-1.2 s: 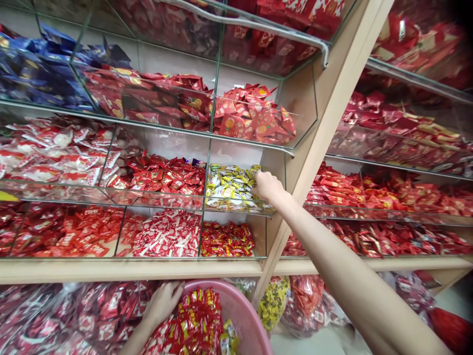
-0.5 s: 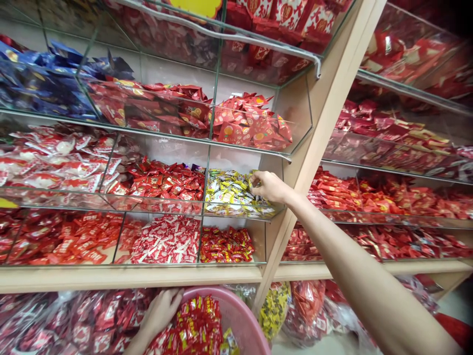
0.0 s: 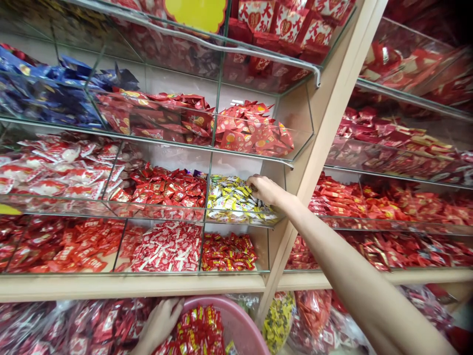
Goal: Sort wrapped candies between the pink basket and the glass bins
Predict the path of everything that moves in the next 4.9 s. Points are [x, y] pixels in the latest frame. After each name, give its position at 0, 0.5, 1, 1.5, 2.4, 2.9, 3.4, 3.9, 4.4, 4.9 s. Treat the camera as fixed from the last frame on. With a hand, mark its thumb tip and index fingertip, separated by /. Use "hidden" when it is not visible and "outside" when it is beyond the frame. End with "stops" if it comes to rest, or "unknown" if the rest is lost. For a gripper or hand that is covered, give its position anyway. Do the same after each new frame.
handful of yellow-and-white wrapped candies: hidden hidden hidden [247, 184] [258, 219] outside [233, 354] outside hidden hidden
right hand: [256, 191]/[248, 187] [260, 184]/[253, 184] [258, 188]/[253, 188] [251, 189]/[244, 187] [255, 231]/[248, 220] outside outside outside [234, 345]/[248, 350] [250, 194]/[261, 191]

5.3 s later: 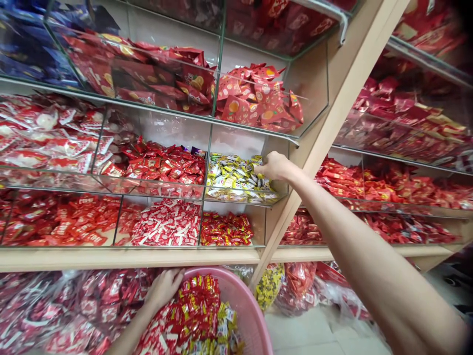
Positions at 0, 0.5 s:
right hand: [254, 171]/[260, 172] [241, 173]/[245, 176]

